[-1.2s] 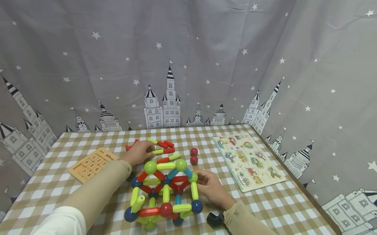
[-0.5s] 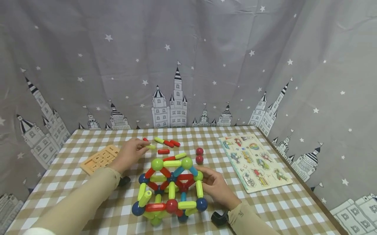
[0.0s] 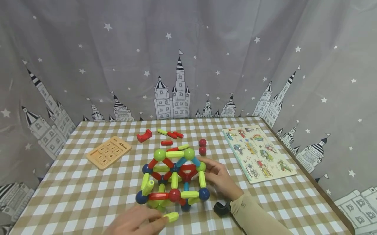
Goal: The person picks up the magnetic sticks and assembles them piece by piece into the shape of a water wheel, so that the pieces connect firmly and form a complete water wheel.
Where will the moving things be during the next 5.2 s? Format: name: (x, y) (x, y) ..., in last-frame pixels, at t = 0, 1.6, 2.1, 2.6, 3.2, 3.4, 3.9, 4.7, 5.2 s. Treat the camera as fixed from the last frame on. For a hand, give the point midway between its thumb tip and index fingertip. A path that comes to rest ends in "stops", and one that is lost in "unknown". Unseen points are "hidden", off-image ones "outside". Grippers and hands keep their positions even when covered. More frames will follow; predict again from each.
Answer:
right hand: (192, 166) (190, 168) (191, 170) (192, 199) (189, 202) (188, 201) (188, 201) (190, 200) (192, 202)

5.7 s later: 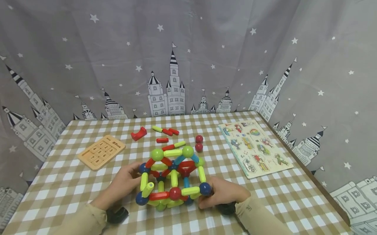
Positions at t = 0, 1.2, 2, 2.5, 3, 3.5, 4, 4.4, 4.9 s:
red magnetic stick: (168, 148) (168, 148) (168, 148) (168, 148) (168, 148) (168, 148) (166, 150) (150, 138) (170, 188)
left hand: (145, 171) (145, 171) (144, 173) (146, 172) (145, 168) (162, 147) (162, 151) (145, 144) (166, 193)
right hand: (192, 205) (169, 219) unknown

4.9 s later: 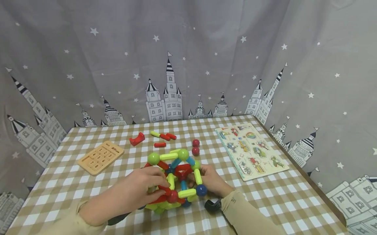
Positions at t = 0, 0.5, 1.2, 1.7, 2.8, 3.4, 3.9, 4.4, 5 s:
red magnetic ball: (196, 151) (196, 151) (195, 151) (186, 159) (153, 188) stops
left hand: (160, 193) (132, 157) (136, 171) (137, 171) (136, 171) (136, 171) (137, 171) (135, 165) (155, 147)
right hand: (181, 176) (189, 166) (185, 153) unknown

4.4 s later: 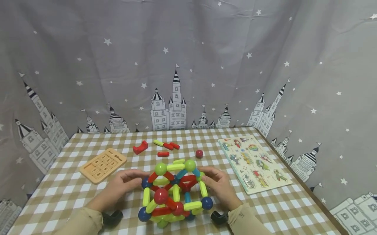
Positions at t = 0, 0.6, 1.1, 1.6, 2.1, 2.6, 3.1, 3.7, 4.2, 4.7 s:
red magnetic stick: (163, 154) (164, 154) (174, 156) (191, 200) (191, 199) (187, 201) stops
lime green magnetic stick: (179, 161) (179, 161) (179, 161) (179, 161) (179, 161) (179, 161) (179, 161) (179, 161) (192, 165) (211, 171)
left hand: (139, 173) (158, 155) (172, 157) (186, 202) (185, 202) (163, 204) (139, 164) (141, 179) stops
right hand: (193, 172) (192, 172) (193, 171) (193, 171) (193, 171) (193, 171) (197, 165) (172, 152) (172, 165) (202, 167)

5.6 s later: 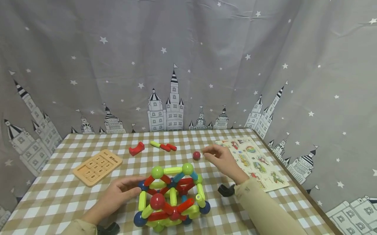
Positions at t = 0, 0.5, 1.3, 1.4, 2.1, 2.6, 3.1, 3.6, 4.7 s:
red magnetic ball: (196, 155) (196, 158) (194, 195) (194, 195) (193, 196) stops
lime green magnetic stick: (155, 144) (155, 144) (155, 144) (155, 144) (155, 144) (155, 144) (155, 144) (155, 147) (175, 199)
left hand: (138, 182) (138, 181) (138, 181) (138, 181) (138, 181) (137, 176) (150, 139) (150, 147) (174, 203)

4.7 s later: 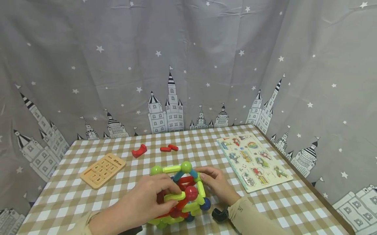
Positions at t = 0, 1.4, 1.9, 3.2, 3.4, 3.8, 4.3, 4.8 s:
red magnetic stick: (166, 149) (166, 149) (164, 150) (155, 189) (156, 187) stops
left hand: (173, 199) (162, 147) (159, 149) (150, 188) (152, 187) (135, 177) (137, 183) (137, 183)
right hand: (190, 172) (190, 172) (190, 172) (190, 172) (191, 172) (191, 169) (176, 140) (167, 152)

